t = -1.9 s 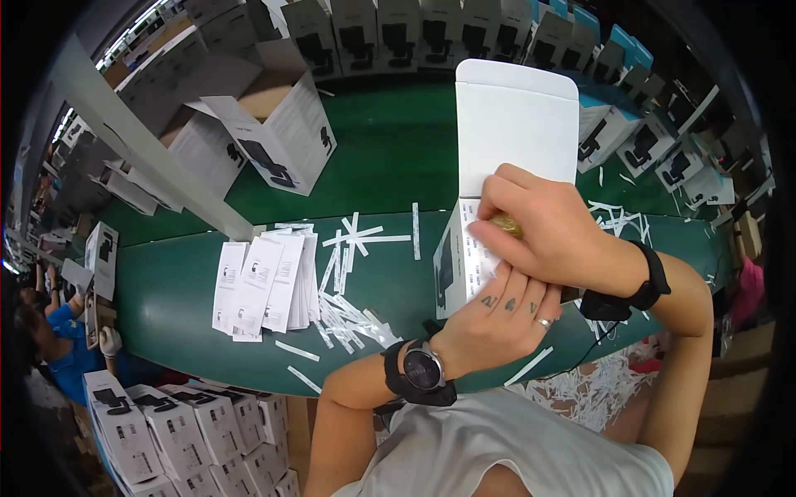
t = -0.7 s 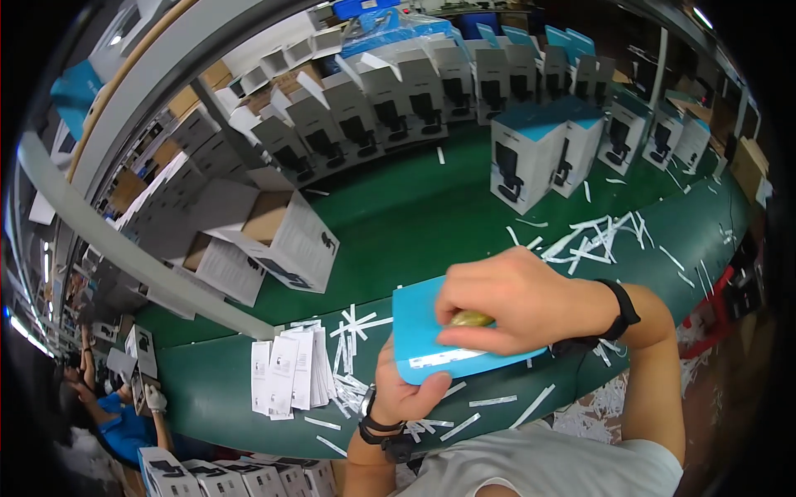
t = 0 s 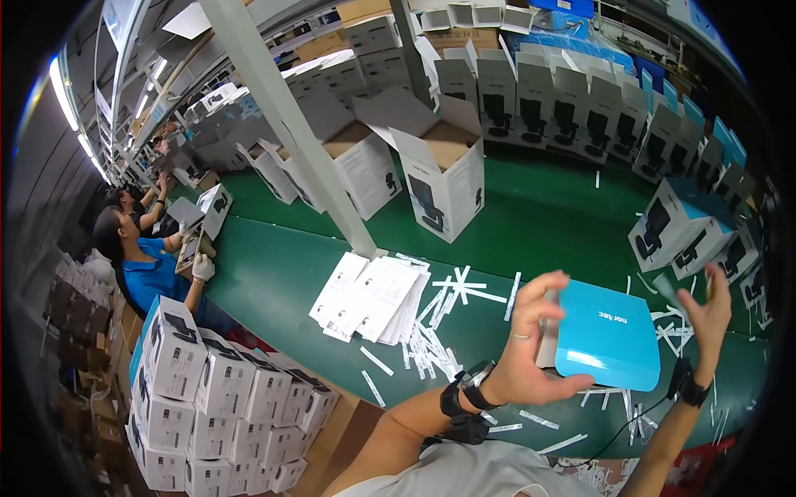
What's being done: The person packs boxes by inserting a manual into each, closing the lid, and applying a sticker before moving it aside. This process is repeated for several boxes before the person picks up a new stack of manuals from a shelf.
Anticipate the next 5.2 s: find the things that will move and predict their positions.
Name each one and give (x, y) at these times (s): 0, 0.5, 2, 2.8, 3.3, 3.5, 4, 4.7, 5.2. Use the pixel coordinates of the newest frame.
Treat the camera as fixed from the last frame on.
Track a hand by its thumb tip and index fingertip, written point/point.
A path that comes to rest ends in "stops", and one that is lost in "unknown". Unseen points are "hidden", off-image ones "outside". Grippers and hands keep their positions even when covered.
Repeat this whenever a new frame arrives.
white product box with blue lid: (602, 338) (595, 329) (624, 330) (620, 323) (611, 318) (609, 333) (624, 320) (677, 206) (677, 206)
white product box with blue lid: (442, 176) (442, 176) (442, 176) (442, 176) (442, 176) (442, 176) (442, 176) (442, 176) (510, 242)
small yellow tool: (626, 365) (638, 383) (635, 378) (621, 389) hidden hidden hidden (682, 319) (649, 326)
left hand: (581, 369)/(576, 320) (567, 378)/(571, 372) (543, 375)/(545, 376) (540, 373)/(541, 373) (544, 369)/(544, 368) (544, 369)/(539, 370) (552, 351)/(547, 298) (621, 179)/(607, 149) (500, 290)/(487, 235)
right hand: (696, 299)/(702, 287) (609, 382)/(625, 358) (599, 391)/(614, 349) (605, 382)/(603, 362) (596, 355)/(592, 334) (645, 351)/(646, 332) (590, 364)/(605, 336) (706, 299)/(686, 292) (627, 328)/(639, 283)

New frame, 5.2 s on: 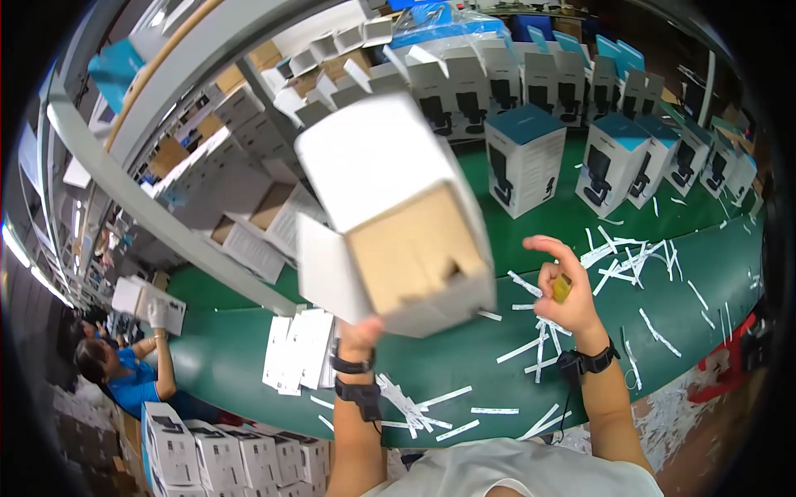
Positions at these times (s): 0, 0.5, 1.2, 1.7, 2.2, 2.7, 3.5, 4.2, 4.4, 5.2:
white product box with blue lid: (410, 255) (491, 289) (476, 305) (476, 305) (476, 305) (475, 301) (482, 300) (477, 301) (468, 295) (478, 295)
small yellow tool: (561, 288) (592, 294) (637, 302) (631, 281) (614, 282) (595, 277) (563, 270) (550, 269) (523, 279) (493, 301)
folded white paper manual: hidden hidden (305, 341) (356, 318) (381, 265) hidden hidden hidden hidden hidden
left hand: (385, 313)/(369, 264) (440, 353)/(401, 299) (298, 349)/(292, 345) (293, 359)/(236, 259) (404, 294)/(389, 225) (495, 349)/(486, 302) (503, 350)/(503, 316) (500, 351)/(500, 317) (505, 349)/(501, 318) (501, 354)/(507, 317)
right hand: (532, 302)/(534, 249) (551, 282)/(551, 255) (612, 320)/(603, 266) (611, 282)/(605, 255) (592, 284)/(586, 268) (528, 373)/(514, 316) (548, 270)/(556, 264) (532, 273)/(543, 268) (493, 287)/(503, 278) (565, 236)/(574, 192)

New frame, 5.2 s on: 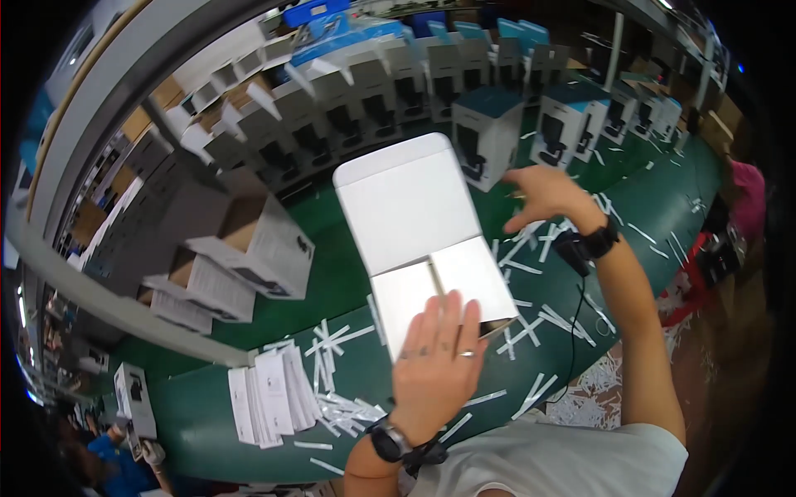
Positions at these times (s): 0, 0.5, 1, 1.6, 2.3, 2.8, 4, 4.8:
white product box with blue lid: (439, 292) (445, 302) (430, 301) (449, 295) (434, 290) (437, 285) (450, 232) (453, 158)
white product box with blue lid: (264, 246) (264, 246) (264, 246) (264, 246) (264, 246) (264, 246) (264, 246) (354, 251)
small yellow tool: (462, 293) (445, 312) (518, 269) (574, 230) hidden hidden hidden hidden
left hand: (479, 342)/(476, 305) (449, 359)/(433, 327) (446, 355)/(439, 340) (432, 347)/(394, 325) (421, 357)/(395, 347) (422, 372)/(408, 351) (441, 261)/(406, 223) (373, 293)/(295, 253)
right hand: (505, 214)/(504, 170) (432, 329)/(438, 308) (416, 331)/(431, 311) (537, 258)/(544, 217) (483, 319)/(483, 302) (485, 338)/(491, 314) (500, 242)/(492, 215) (493, 231)/(486, 227)

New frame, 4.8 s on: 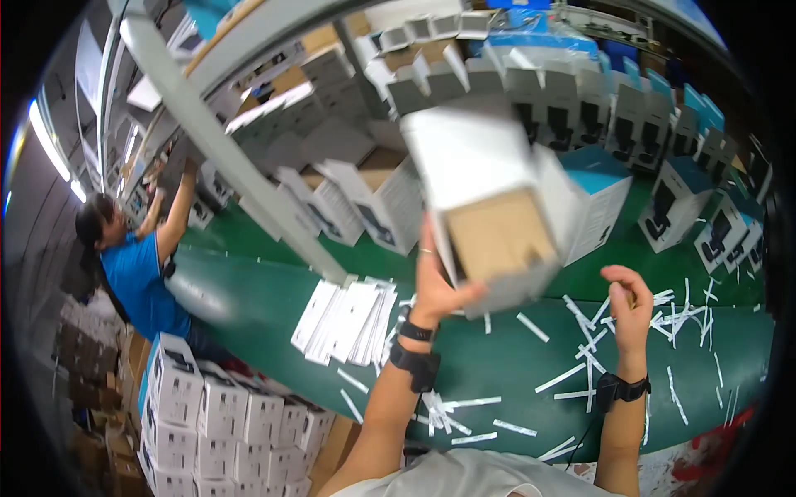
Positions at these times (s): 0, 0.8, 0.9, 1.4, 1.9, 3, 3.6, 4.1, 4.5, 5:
white product box with blue lid: (498, 239) (533, 310) (532, 314) (515, 313) (530, 314) (529, 307) (527, 315) (523, 327) (519, 321) (527, 322)
small yellow tool: hidden hidden (625, 291) (614, 295) (611, 348) hidden hidden (557, 324) (528, 336) (672, 268)
folded white paper manual: hidden (346, 312) (336, 278) (483, 277) hidden hidden hidden hidden hidden hidden
left hand: (488, 282)/(437, 212) (358, 309)/(350, 315) (338, 293)/(333, 293) (472, 303)/(473, 279) (535, 374)/(548, 339) (544, 373)/(548, 347) (534, 373)/(549, 343) (511, 384)/(521, 349) (503, 374)/(516, 343) (489, 357)/(461, 307)
right hand: (613, 287)/(610, 279) (591, 294)/(586, 277) (599, 285)/(595, 270) (602, 282)/(589, 281) (599, 353)/(588, 328) (493, 296)/(505, 282) (630, 310)/(643, 239) (532, 335)/(534, 317) (506, 347)/(526, 327) (642, 288)/(661, 252)

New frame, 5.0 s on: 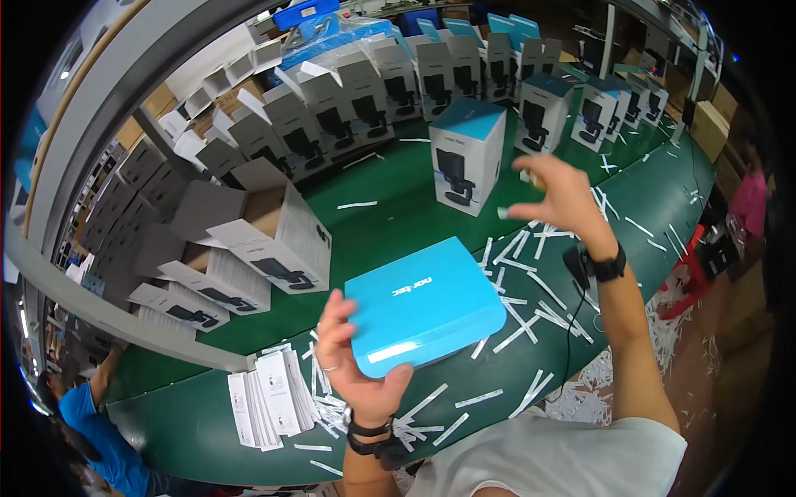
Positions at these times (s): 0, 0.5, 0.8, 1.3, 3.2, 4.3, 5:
white product box with blue lid: (423, 308) (412, 304) (414, 307) (426, 295) (459, 146) stops
white product box with blue lid: (282, 241) (282, 241) (282, 241) (282, 241) (439, 291) (451, 298) (430, 301)
small yellow tool: (537, 181) (508, 321) hidden hidden hidden (509, 214) (505, 237)
folded white paper manual: hidden hidden hidden hidden (274, 398) (328, 306) hidden
left hand: (408, 359)/(353, 331) (408, 367)/(393, 363) (429, 372)/(410, 368) (447, 342)/(413, 330) (399, 351)/(362, 307) (373, 342)/(339, 336) (467, 342)/(459, 308)
right hand: (517, 215)/(519, 174) (474, 328)/(471, 310) (471, 342)/(474, 329) (474, 320)/(456, 255) (504, 236)/(487, 227) (489, 218)/(478, 199) (492, 244)/(493, 233)

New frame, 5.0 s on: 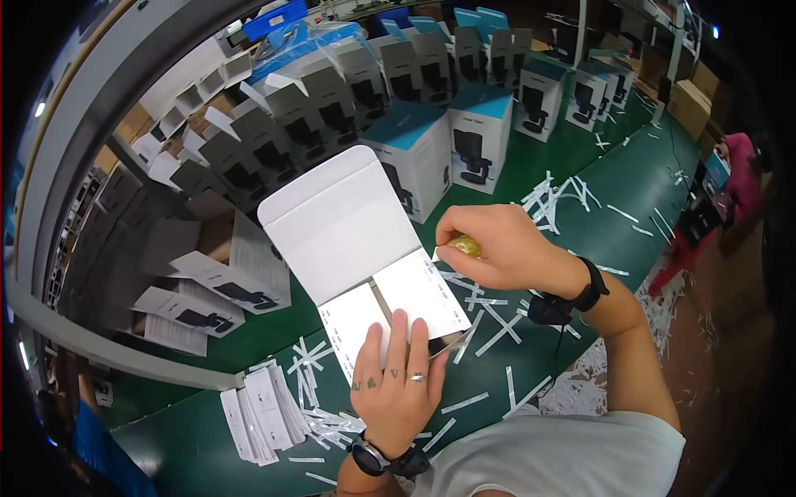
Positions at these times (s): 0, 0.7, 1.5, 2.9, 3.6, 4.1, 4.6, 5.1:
white product box with blue lid: (392, 317) (381, 318) (382, 326) (388, 325) (395, 324) (384, 321) (395, 198) (369, 173)
small yellow tool: (464, 246) (420, 277) hidden (492, 165) (487, 351) (459, 301) (526, 245) (515, 236)
left hand: (433, 356)/(419, 325) (439, 354)/(421, 326) (432, 359)/(411, 331) (380, 364)/(327, 344) (406, 388)/(381, 376) (386, 364)/(342, 325) (408, 214)/(375, 185) (296, 215)/(221, 242)
right hand: (450, 254)/(452, 242) (397, 299)/(409, 276) (404, 206)/(401, 189) (458, 193)/(463, 151) (451, 360)/(448, 339) (445, 356)/(403, 280) (496, 232)/(489, 226) (482, 231)/(479, 230)

